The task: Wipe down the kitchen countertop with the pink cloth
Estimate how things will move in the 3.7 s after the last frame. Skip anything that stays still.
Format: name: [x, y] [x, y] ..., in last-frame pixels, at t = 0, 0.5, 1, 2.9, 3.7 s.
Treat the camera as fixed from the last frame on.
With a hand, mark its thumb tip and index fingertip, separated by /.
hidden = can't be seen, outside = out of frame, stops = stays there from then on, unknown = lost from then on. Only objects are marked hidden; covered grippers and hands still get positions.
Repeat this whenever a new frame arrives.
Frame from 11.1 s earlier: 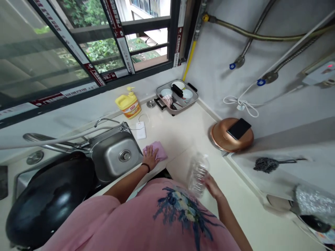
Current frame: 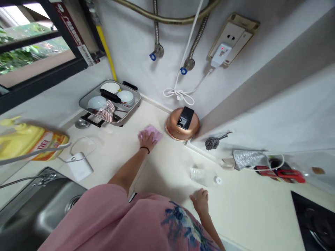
pink cloth: [151, 135] [181, 162] [139, 146] [156, 165] [124, 173]
left hand: [157, 142]/[153, 134] [183, 172]/[184, 162] [144, 153]/[140, 145] [158, 175]/[158, 164] [132, 178]/[124, 169]
right hand: [193, 196]/[199, 191] [192, 196]/[200, 190] [190, 194]/[199, 189] [195, 186]/[209, 184] unknown

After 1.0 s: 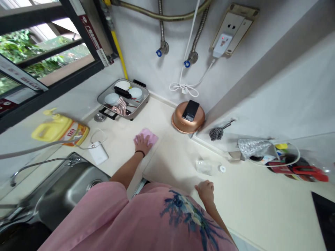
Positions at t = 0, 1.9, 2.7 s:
pink cloth: [147, 138] [163, 155] [134, 161]
left hand: [152, 144]/[148, 137] [165, 165]/[164, 155] [141, 166]/[135, 158]
right hand: [196, 184]/[205, 181] [201, 176]/[215, 176] unknown

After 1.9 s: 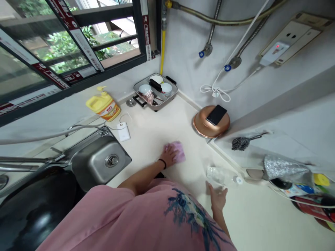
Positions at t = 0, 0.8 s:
pink cloth: [176, 151] [149, 148]
left hand: [176, 161]/[178, 152] [155, 154]/[150, 146]

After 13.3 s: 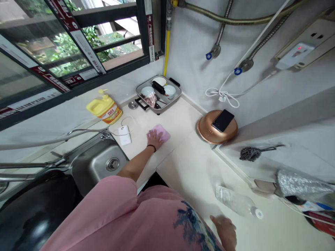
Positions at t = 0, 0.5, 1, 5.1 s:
pink cloth: [160, 135] [177, 138] [184, 148] [170, 145]
left hand: [164, 140]/[161, 133] [183, 146]/[180, 138] [186, 158]/[187, 149] [175, 155]/[173, 148]

